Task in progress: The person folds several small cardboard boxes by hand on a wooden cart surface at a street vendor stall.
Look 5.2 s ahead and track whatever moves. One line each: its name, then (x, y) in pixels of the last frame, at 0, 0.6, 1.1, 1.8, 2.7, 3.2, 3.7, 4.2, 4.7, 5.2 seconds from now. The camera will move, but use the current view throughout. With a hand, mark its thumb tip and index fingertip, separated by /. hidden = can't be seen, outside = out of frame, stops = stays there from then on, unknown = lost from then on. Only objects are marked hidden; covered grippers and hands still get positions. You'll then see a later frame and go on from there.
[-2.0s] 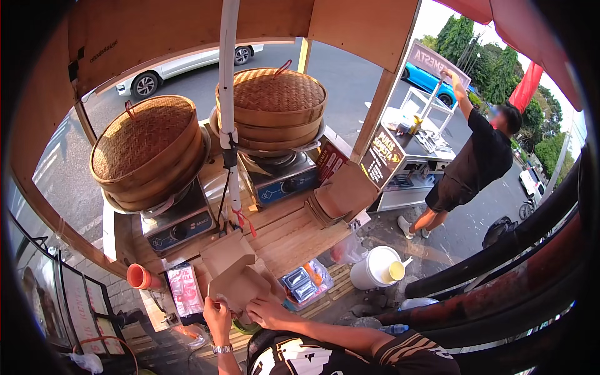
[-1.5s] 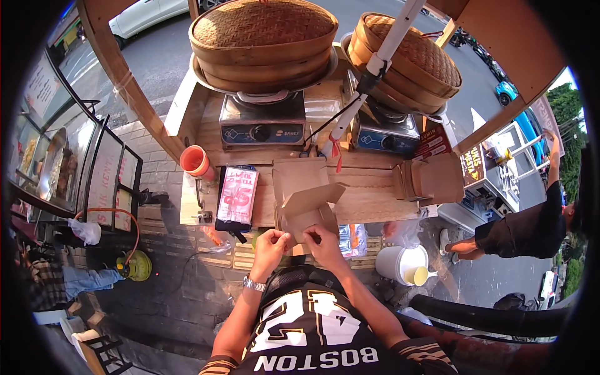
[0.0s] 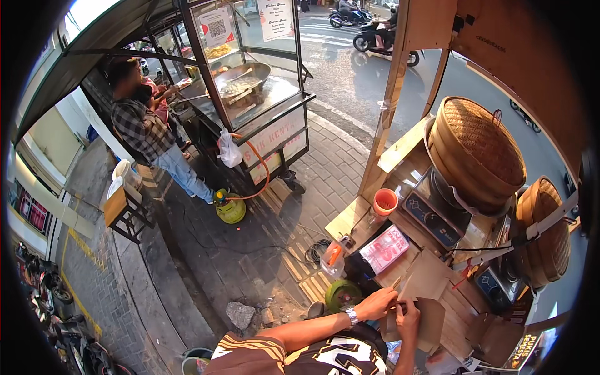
brown cardboard food box with red print: (421, 322) (416, 317) (418, 317) (422, 311) (426, 299) (425, 301) (418, 311) (409, 314) (415, 318) (428, 315)
left hand: (391, 305)/(393, 300) (387, 304)/(387, 301) (388, 309)/(389, 304) (392, 306)/(391, 311) (399, 315)/(399, 318) (396, 317)/(397, 317) (390, 313)/(389, 314) (380, 318)/(379, 318) (382, 321)/(385, 311) (392, 312)/(395, 305)
right hand: (398, 306)/(400, 303) (396, 306)/(400, 302) (391, 309)/(388, 311) (393, 323)/(398, 325) (402, 325)/(408, 321) (399, 326)/(404, 322) (387, 326)/(393, 321) (382, 322)/(386, 317) (393, 315)/(392, 313) (402, 304)/(400, 304)

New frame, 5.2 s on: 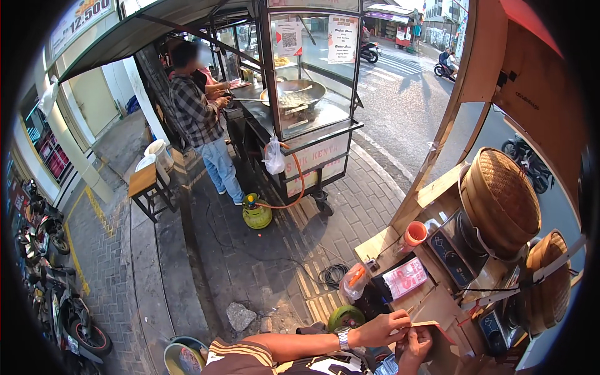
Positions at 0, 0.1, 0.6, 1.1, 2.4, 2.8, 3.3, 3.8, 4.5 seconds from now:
brown cardboard food box with red print: (435, 340) (437, 339) (445, 337) (436, 324) (434, 337) (429, 336) (429, 332) (448, 317) (444, 325)
left hand: (404, 333)/(407, 326) (406, 334)/(409, 328) (418, 330)/(420, 323) (412, 324)/(409, 319) (415, 328)/(413, 323) (414, 326)/(412, 321) (405, 322)/(404, 318) (420, 301)/(417, 299) (264, 344)/(268, 344)
right hand: (412, 329)/(410, 328) (413, 330)/(412, 329) (420, 325)/(419, 324) (408, 322)/(411, 316) (409, 326)/(409, 325) (402, 326)/(404, 323) (400, 323)/(403, 322) (421, 331)/(422, 318) (425, 329)/(429, 318)

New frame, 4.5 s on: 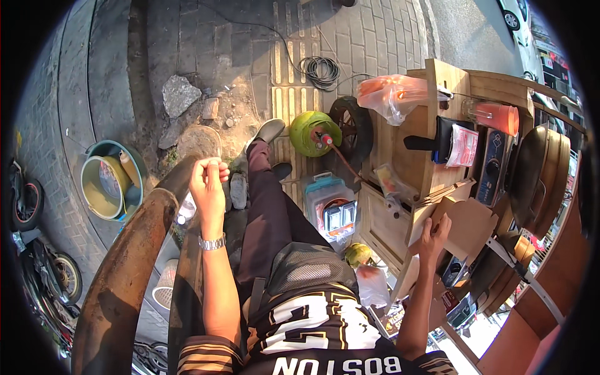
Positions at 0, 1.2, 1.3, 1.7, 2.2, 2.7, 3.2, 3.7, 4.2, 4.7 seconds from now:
brown cardboard food box with red print: (452, 232) (478, 252) (474, 264) (449, 334) (436, 315) (435, 314) (433, 306) hidden hidden hidden
left hand: (212, 160)/(219, 161) (433, 188)/(447, 187) (440, 208)/(449, 205) (443, 203)/(438, 193) (430, 196)/(427, 187) (427, 192)/(424, 183) (417, 195)/(413, 182) (409, 190)/(404, 179) (410, 188)/(399, 172) (417, 193)/(413, 181)
right hand: (431, 220)/(440, 210) (423, 255)/(429, 256) (420, 261)/(427, 263) (425, 309)/(425, 313) (424, 297)/(418, 298) (429, 287)/(424, 288) (422, 276)/(427, 282) (438, 275)/(433, 279) (437, 265)/(436, 266) (404, 222)/(413, 218)

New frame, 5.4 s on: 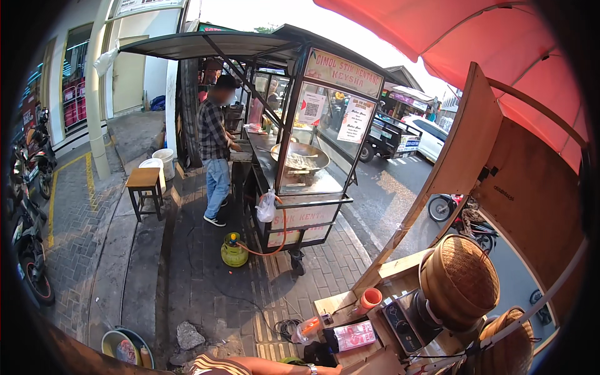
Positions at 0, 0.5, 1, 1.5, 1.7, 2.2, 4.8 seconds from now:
brown cardboard food box with red print: (380, 366) (380, 366) (380, 366) outside (374, 372) outside (342, 332)
left hand: outside outside outside outside outside outside (363, 347)/(365, 342)
right hand: outside outside outside outside outside outside (372, 346)/(375, 344)

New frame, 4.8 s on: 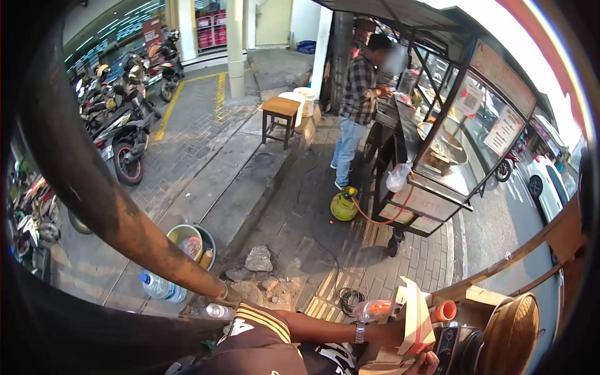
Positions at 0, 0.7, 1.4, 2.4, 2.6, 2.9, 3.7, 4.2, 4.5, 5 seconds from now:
brown cardboard food box with red print: (413, 323) (414, 310) (401, 288) (318, 256) (311, 250) (309, 247) (331, 246) (317, 254) (319, 261) (388, 327)
left hand: (413, 348)/(417, 345) (401, 337)/(407, 334) (379, 327)/(377, 322) (331, 284)/(329, 290) (325, 279)/(323, 285) (319, 273)/(316, 279) (327, 272)/(324, 272) (323, 273)/(330, 274) (327, 290)/(332, 289) (368, 355)/(373, 356)
right hand: (423, 351)/(425, 351) (416, 335)/(417, 335) (400, 318)/(396, 323) (335, 278)/(340, 285) (328, 273)/(332, 280) (322, 269)/(327, 277) (329, 273)/(332, 272) (329, 279)/(332, 280) (334, 292)/(337, 293) (377, 362)/(378, 364)

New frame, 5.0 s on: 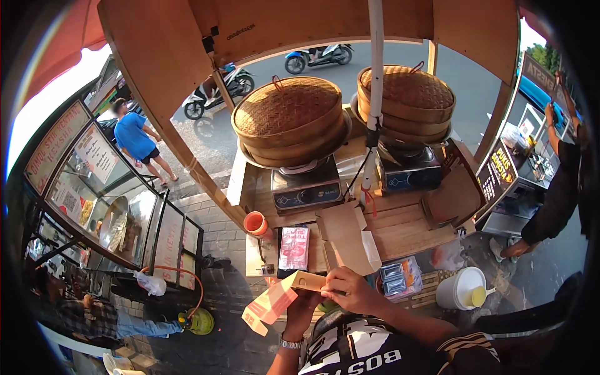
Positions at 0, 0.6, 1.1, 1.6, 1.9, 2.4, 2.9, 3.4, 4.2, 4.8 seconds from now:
brown cardboard food box with red print: (284, 294) (340, 250) (367, 235) (364, 243) (386, 246) (393, 242) (395, 245) (399, 250) (398, 271) (355, 244)
left hand: (322, 295)/(322, 288) (374, 263)/(375, 263) (375, 263)/(376, 259) (343, 260)/(342, 260) (352, 259)/(347, 259) (360, 268)/(360, 265) (367, 273)/(366, 270) (366, 271)/(367, 266) (367, 273)/(362, 266) (339, 260)/(337, 259)
right hand: (325, 294)/(327, 291) (378, 268)/(383, 258) (386, 260)/(390, 257) (386, 258)/(390, 256) (375, 259)/(379, 254) (378, 259)/(380, 257) (373, 271)/(374, 267) (380, 273)/(380, 263) (382, 285)/(384, 265) (355, 285)/(360, 279)

